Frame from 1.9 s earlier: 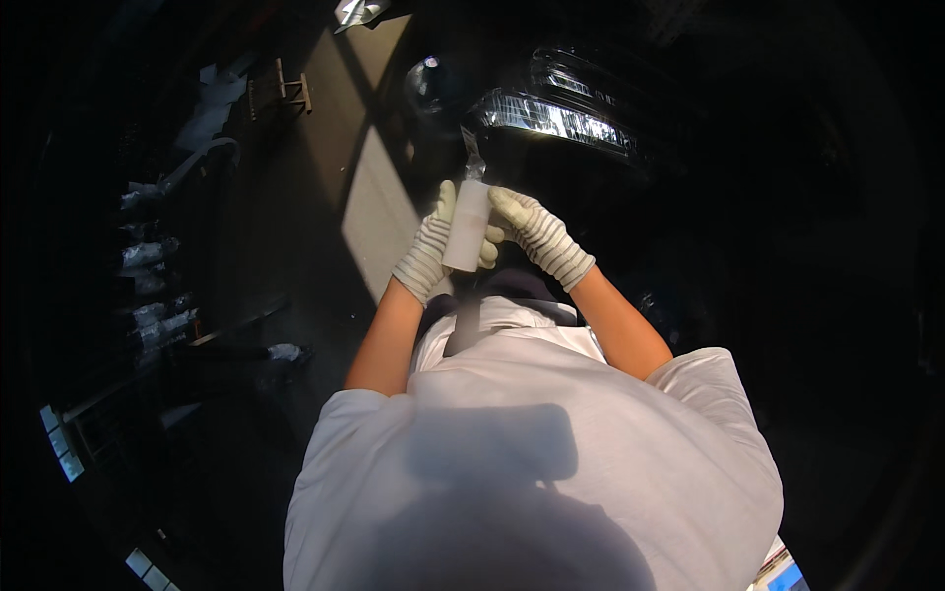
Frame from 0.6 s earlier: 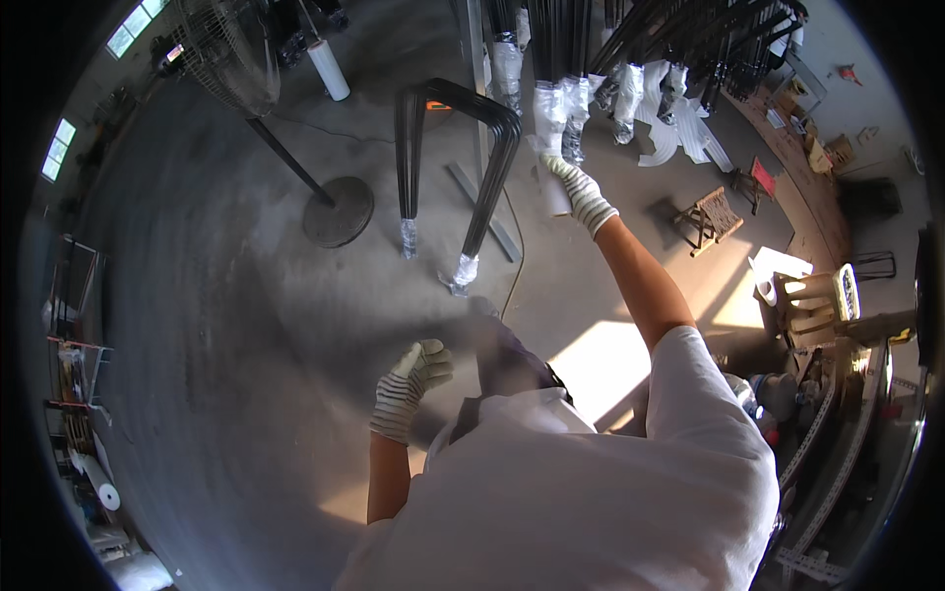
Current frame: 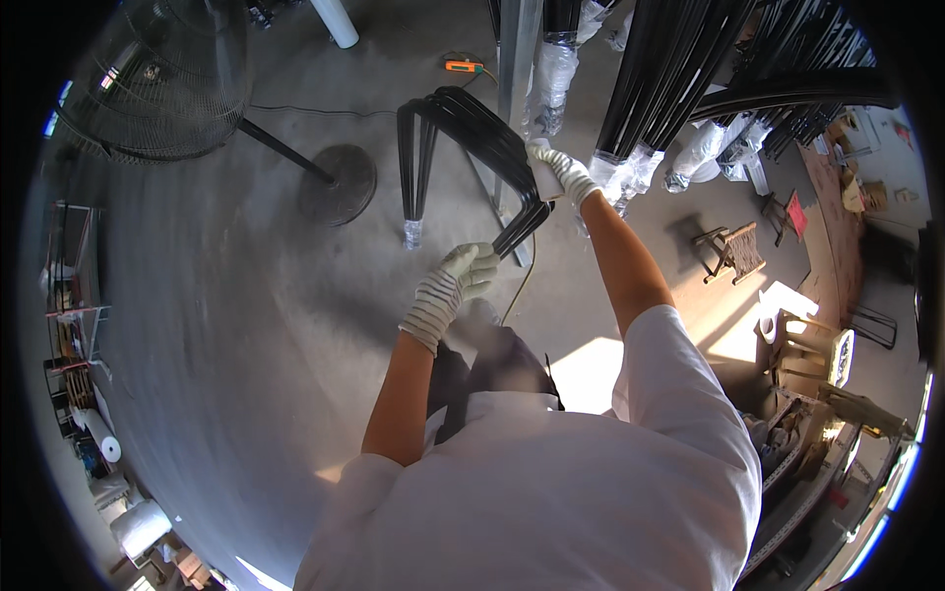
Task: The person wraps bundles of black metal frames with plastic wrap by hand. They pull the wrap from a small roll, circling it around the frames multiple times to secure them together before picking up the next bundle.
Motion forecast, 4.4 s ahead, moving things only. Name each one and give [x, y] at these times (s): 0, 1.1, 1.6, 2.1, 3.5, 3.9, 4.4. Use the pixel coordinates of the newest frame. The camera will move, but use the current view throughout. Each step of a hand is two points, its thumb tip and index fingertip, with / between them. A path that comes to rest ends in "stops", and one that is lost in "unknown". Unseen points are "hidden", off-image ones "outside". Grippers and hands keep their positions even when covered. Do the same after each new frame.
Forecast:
small roll of plastic wrap: [543, 173] [394, 305] [394, 299] [369, 298] [409, 272] stops
left hand: [468, 246]/[486, 250] [346, 318]/[332, 303] [382, 310]/[377, 297] [381, 312]/[369, 285] [378, 267]/[370, 256] [380, 260]/[374, 254] [378, 264]/[380, 262]
right hand: [532, 148]/[530, 160] [381, 291]/[381, 278] [385, 274]/[383, 271] [366, 302]/[360, 288] [390, 262]/[395, 249] [380, 269]/[396, 249] [380, 273]/[393, 258]

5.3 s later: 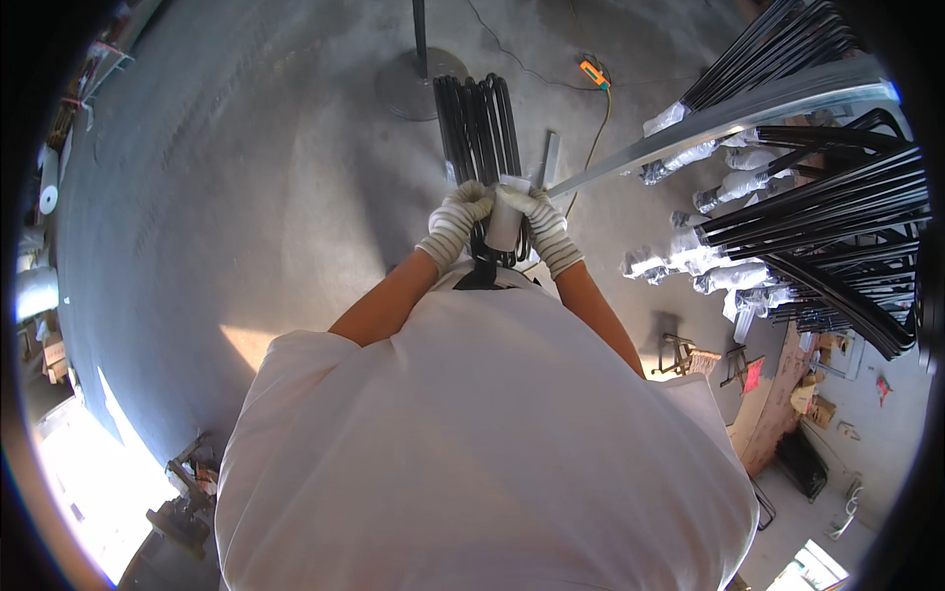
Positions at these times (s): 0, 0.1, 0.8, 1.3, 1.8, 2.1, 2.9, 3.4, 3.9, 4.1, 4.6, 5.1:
small roll of plastic wrap: [506, 214] [511, 226] [522, 259] [517, 275] [500, 284] [509, 283] [542, 272] [549, 263] [543, 276] [541, 233] [454, 221] [448, 232]
left hand: [492, 201]/[493, 198] [493, 209]/[493, 208] [486, 237]/[485, 238] [480, 243]/[477, 241] [458, 240]/[453, 234] [452, 240]/[447, 233] [447, 245]/[446, 246] [441, 258]/[436, 250] [437, 270]/[434, 259] [447, 254]/[440, 241] [451, 241]/[443, 232] [459, 235]/[441, 226]
right hand: [504, 189]/[501, 186] [507, 203]/[504, 195] [509, 234]/[532, 224] [507, 263]/[527, 241] [511, 276]/[512, 259] [523, 264]/[509, 254] [532, 279]/[526, 255] [540, 284]/[534, 250] [533, 297]/[528, 271] [525, 236]/[525, 222] [461, 221]/[450, 221] [506, 227]/[512, 200]

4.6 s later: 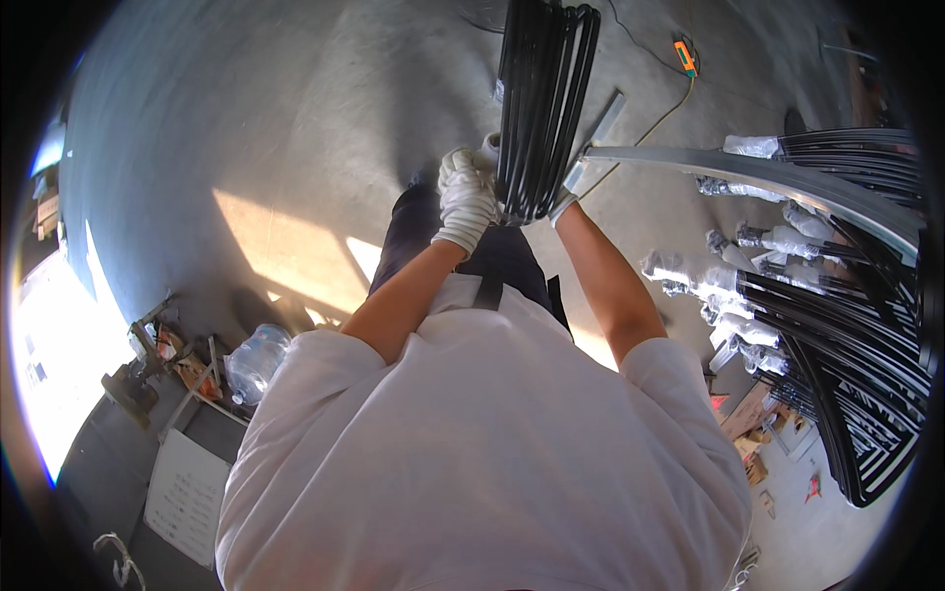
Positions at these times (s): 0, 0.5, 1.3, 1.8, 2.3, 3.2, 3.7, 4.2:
small roll of plastic wrap: [493, 151] [481, 158] [451, 179] [512, 223] [537, 223] [562, 221] [520, 171] [481, 130]
bundle of black U-shaped metal frames: [542, 114] [542, 114] [519, 92] [513, 105] [565, 103] [562, 118] [614, 152] [647, 121]
left hand: [481, 171]/[475, 158] [492, 167]/[475, 149] [462, 183]/[460, 172] [528, 244]/[521, 211] [551, 240]/[545, 223] [528, 159]/[540, 164] [545, 180]/[561, 183] [489, 141]/[473, 127]
right hand: [501, 155]/[488, 151] [550, 181]/[569, 154] [496, 191]/[492, 184] [502, 178]/[475, 152] [536, 243]/[561, 212] [549, 246]/[555, 206] [497, 142]/[500, 126] [544, 121]/[525, 117]

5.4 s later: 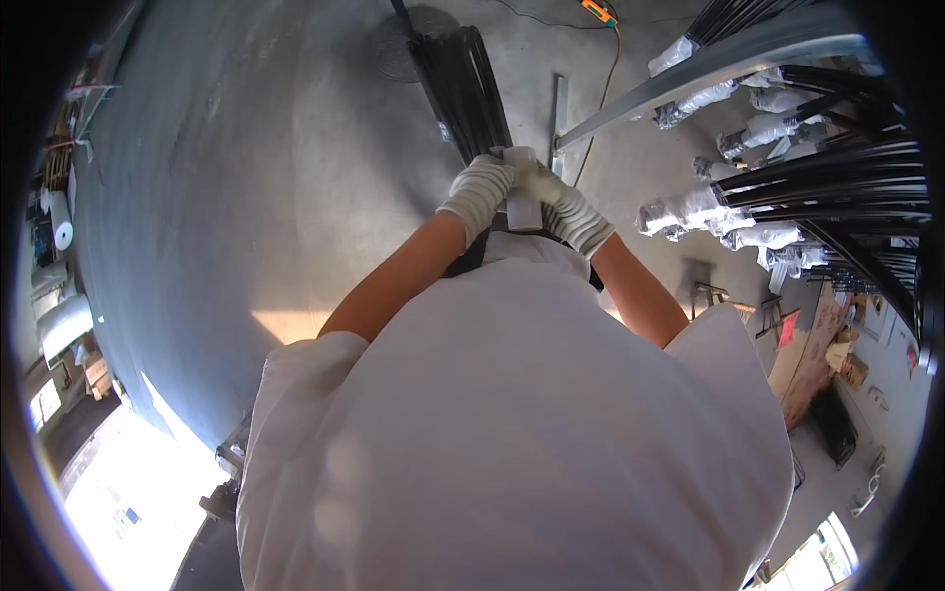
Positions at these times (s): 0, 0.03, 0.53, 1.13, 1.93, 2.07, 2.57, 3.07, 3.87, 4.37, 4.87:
small roll of plastic wrap: [523, 189] [522, 186] [535, 204] [431, 189] [479, 162] [488, 144] [515, 140] [486, 139] [437, 140] [490, 104] [461, 113]
bundle of black U-shaped metal frames: [471, 118] [471, 118] [464, 131] [435, 106] [435, 106] [435, 106] [460, 115] [469, 110] [457, 96] [456, 117] [487, 122]
left hand: [525, 174]/[504, 177] [526, 174]/[504, 181] [476, 160]/[496, 151] [441, 151]/[429, 137] [481, 134]/[448, 149] [511, 124]/[472, 140] [458, 97]/[491, 80] [482, 114]/[492, 110] [436, 115]/[435, 129] [415, 75]/[453, 48] [440, 81]/[489, 55]
right hand: [508, 161]/[495, 152] [508, 171]/[496, 156] [507, 194]/[515, 172] [437, 190]/[444, 176] [440, 104]/[420, 124] [489, 105]/[461, 119] [499, 136]/[502, 128] [482, 131]/[478, 139] [490, 60]/[468, 62] [475, 114]/[465, 96] [470, 106]/[475, 106]

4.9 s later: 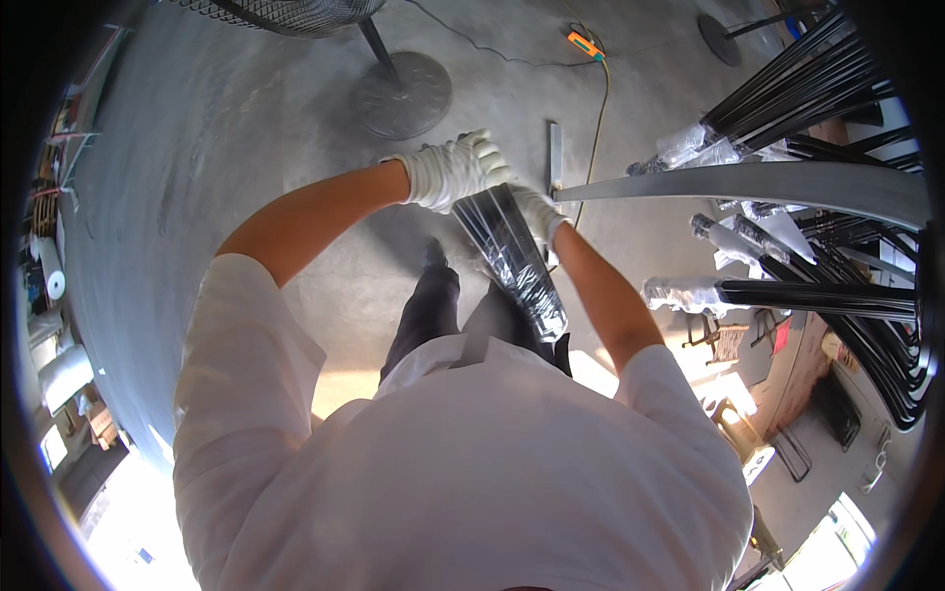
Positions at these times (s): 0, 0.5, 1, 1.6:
small roll of plastic wrap: [485, 245] [457, 248] [433, 251] [465, 212]
bundle of black U-shaped metal frames: [509, 248] [489, 236] [479, 243] [468, 255]
left hand: [456, 200]/[506, 170] [454, 220]/[459, 226] [437, 249]/[451, 247] [452, 253]/[464, 232]
right hand: [482, 210]/[485, 205] [461, 210]/[449, 220] [415, 198]/[439, 143] [451, 233]/[456, 192]

